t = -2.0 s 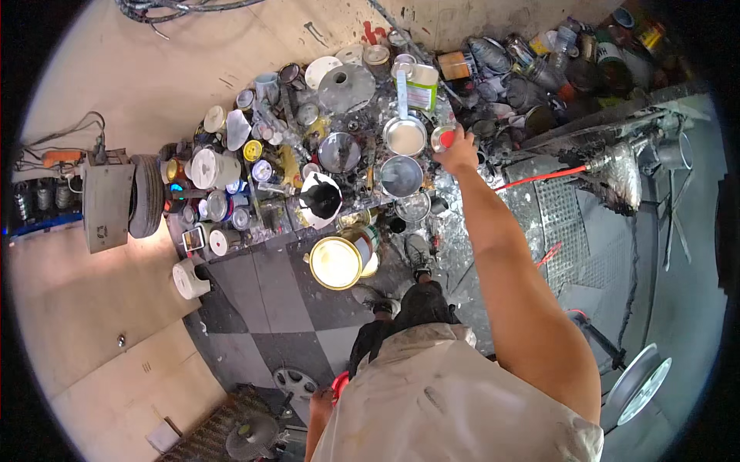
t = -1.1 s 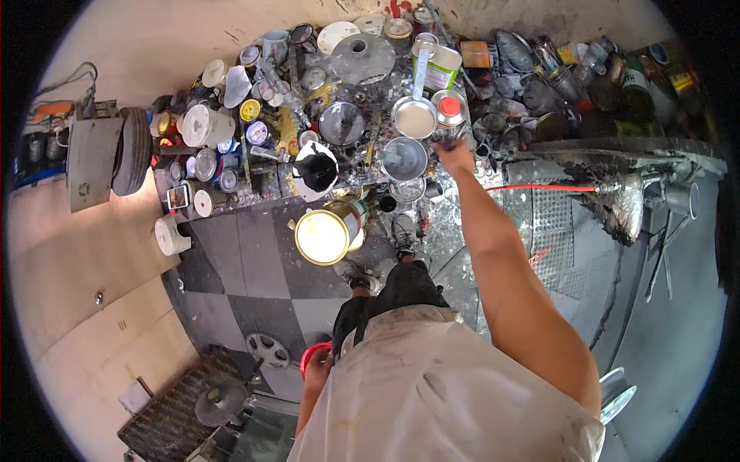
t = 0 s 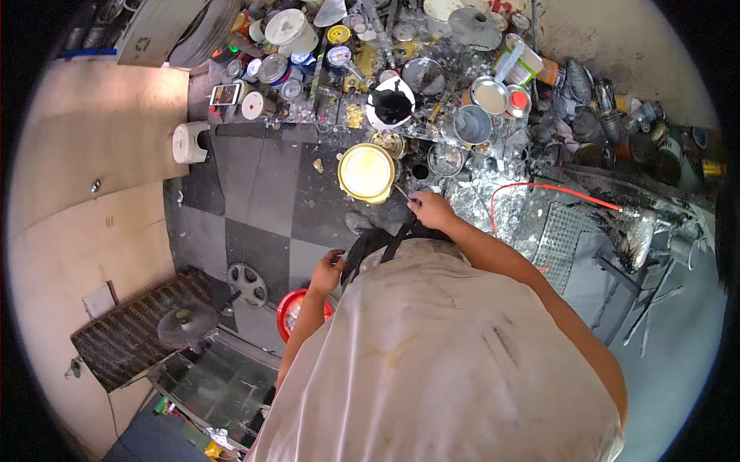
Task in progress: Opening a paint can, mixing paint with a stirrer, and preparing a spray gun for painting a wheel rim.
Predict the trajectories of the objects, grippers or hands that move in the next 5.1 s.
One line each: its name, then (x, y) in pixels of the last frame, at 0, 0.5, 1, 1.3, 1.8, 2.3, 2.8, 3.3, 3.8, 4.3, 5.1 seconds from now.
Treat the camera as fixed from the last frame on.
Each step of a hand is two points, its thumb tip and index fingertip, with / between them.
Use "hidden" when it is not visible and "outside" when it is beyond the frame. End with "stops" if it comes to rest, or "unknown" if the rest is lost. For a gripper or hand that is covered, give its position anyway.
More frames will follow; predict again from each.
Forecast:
round gold paint can lid: (365, 172) (365, 172) (365, 172) (365, 156) (368, 167) stops
flat metal scraper: (404, 194) (402, 190) (397, 191) (396, 181) (398, 195) (396, 195) (401, 193) (396, 196) (397, 194) (385, 207) (394, 191)
left hand: (344, 261)/(342, 253) (344, 261)/(340, 256) (378, 197)/(365, 148) (381, 189)/(367, 139) (383, 199)/(370, 150) stops
right hand: (409, 204)/(410, 198) (408, 196)/(403, 187) (407, 204)/(401, 195) (404, 190)/(399, 182) (407, 204)/(403, 195) (407, 204)/(404, 196) (405, 202)/(399, 194) (401, 202)/(397, 192) (402, 200)/(397, 195) (392, 211)/(389, 202) (407, 205)/(400, 193)

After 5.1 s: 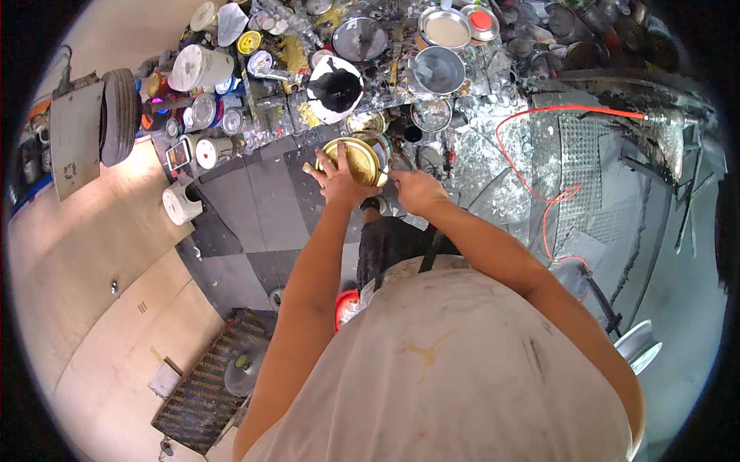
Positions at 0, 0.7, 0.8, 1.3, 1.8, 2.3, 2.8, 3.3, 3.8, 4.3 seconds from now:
flat metal scraper: (386, 178) (395, 172) (394, 169) (390, 158) (381, 151) (387, 158) (390, 165) stops
left hand: (377, 193)/(340, 142) (387, 180)/(344, 142) (388, 179)/(345, 142) (386, 176)/(343, 143) stops
right hand: (406, 188)/(394, 177) (401, 173)/(393, 165) (402, 169)/(394, 157) (396, 163)/(388, 158) (398, 152)/(380, 142) (394, 162)/(387, 155) (406, 167)/(396, 159) stops

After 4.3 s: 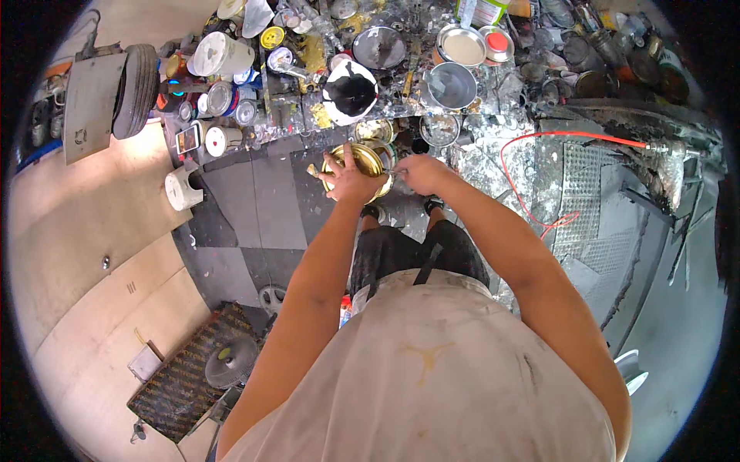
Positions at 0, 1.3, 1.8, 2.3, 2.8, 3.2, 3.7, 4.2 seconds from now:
flat metal scraper: (394, 172) hidden (385, 160) (387, 209) (377, 212) (374, 212) (373, 215) (363, 211)
left hand: (388, 179)/(346, 142) (373, 181)/(333, 147) (379, 183)/(340, 141) (371, 179)/(337, 139) (372, 178)/(337, 138) (373, 178)/(340, 139) stops
right hand: (404, 176)/(399, 171) (389, 178)/(384, 172) (405, 176)/(401, 172) (394, 216)/(388, 206) (386, 216)/(383, 207) (383, 212)/(380, 204) (377, 217)/(372, 215) (370, 220)/(366, 213)

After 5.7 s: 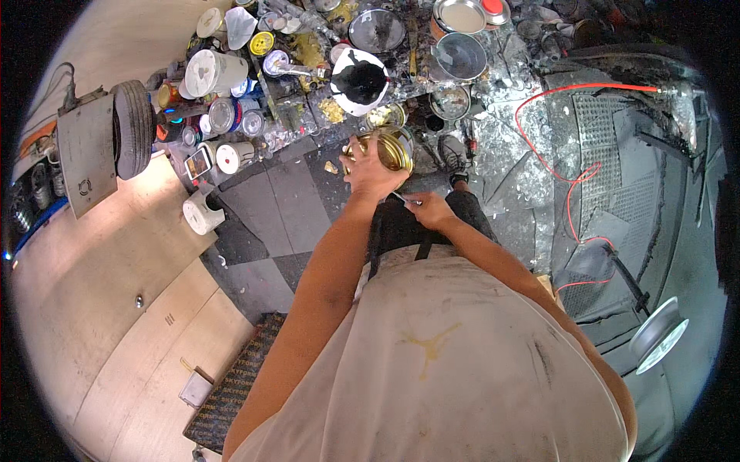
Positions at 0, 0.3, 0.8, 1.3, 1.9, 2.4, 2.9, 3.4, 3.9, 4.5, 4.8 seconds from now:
round gold paint can lid: (379, 157) (375, 159) (366, 162) (371, 159) (378, 156) (365, 163) (372, 158) (316, 171) (227, 130) (231, 118) (227, 121)
flat metal scraper: (404, 199) (405, 198) (427, 180) (496, 82) hidden hidden hidden hidden hidden hidden hidden
left hand: (406, 175)/(377, 132) (398, 174)/(373, 129) (387, 174)/(366, 128) (387, 179)/(365, 133) (398, 177)/(371, 134) (391, 173)/(374, 127) (413, 176)/(381, 131) (294, 162)/(319, 140) (212, 167)/(228, 133) (218, 160)/(239, 137) (296, 163)/(308, 158)
right hand: (408, 205)/(406, 199) (408, 203)/(405, 197) (430, 189)/(430, 182) (491, 91)/(492, 81) (481, 108)/(492, 100) (403, 144)/(405, 136) (420, 144)/(417, 131) (416, 143)/(415, 133) (420, 143)/(421, 134) (420, 145)/(422, 134) (414, 143)/(416, 134)

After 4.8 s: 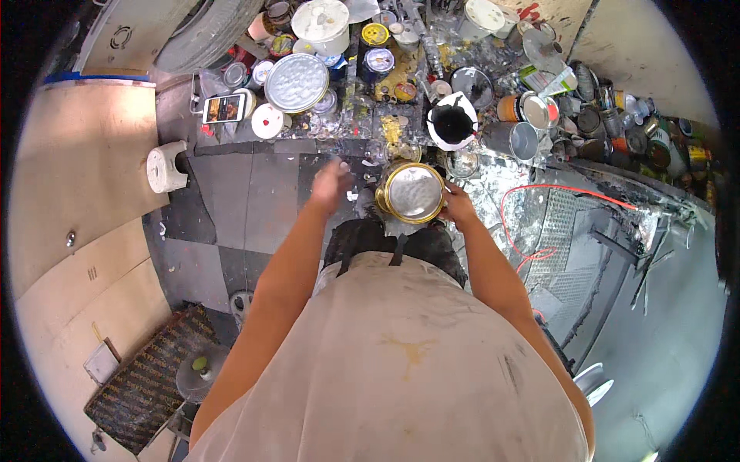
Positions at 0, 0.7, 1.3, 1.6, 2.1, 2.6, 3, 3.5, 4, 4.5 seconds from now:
gold-rimmed paint can: (413, 193) (414, 194) (414, 193) (415, 196) (455, 218) (537, 234) (562, 233) (524, 231) (507, 222) (509, 226)
left hand: (333, 160)/(338, 161) (393, 232)/(377, 189) (414, 219)/(386, 193) (418, 214)/(396, 191) (447, 240)/(426, 206) (507, 253)/(496, 202) (524, 250)/(529, 198) (492, 250)/(484, 197) (476, 242)/(468, 188) (478, 247)/(469, 190)
right hand: (442, 188)/(442, 181) (451, 211)/(449, 178) (439, 202)/(413, 159) (441, 205)/(415, 168) (471, 239)/(452, 182) (529, 256)/(529, 206) (547, 250)/(552, 211) (517, 252)/(517, 206) (501, 245)/(505, 197) (503, 250)/(505, 198)

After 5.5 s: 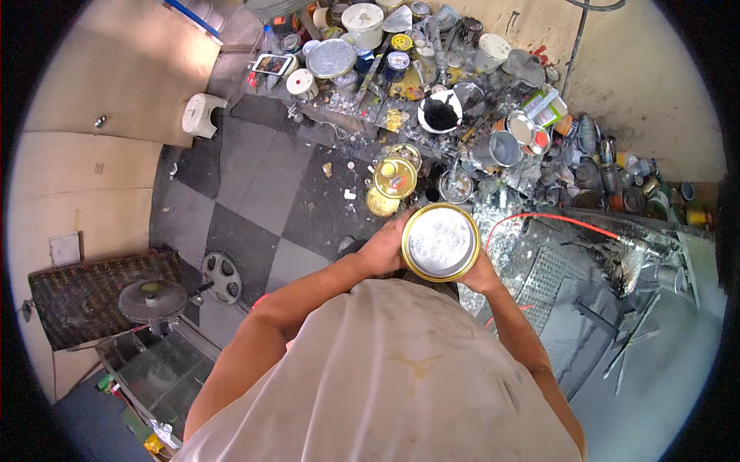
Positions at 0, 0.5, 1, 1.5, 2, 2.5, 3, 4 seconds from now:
gold-rimmed paint can: (441, 243) (357, 280) (333, 284) (318, 249) (297, 197) (323, 175) (332, 170) (341, 175)
left hand: (417, 259)/(422, 212) (355, 292)/(357, 253) (325, 297)/(320, 255) (323, 275)/(312, 231) (300, 217)/(300, 191) (317, 188)/(318, 173) (324, 186)/(325, 169) (299, 257)/(303, 245)
right hand: (441, 276)/(460, 226) (377, 304)/(388, 273) (354, 307)/(366, 269) (347, 280)/(355, 242) (334, 222)/(341, 211) (357, 180)/(351, 187) (360, 173)/(357, 181) (338, 268)/(352, 270)

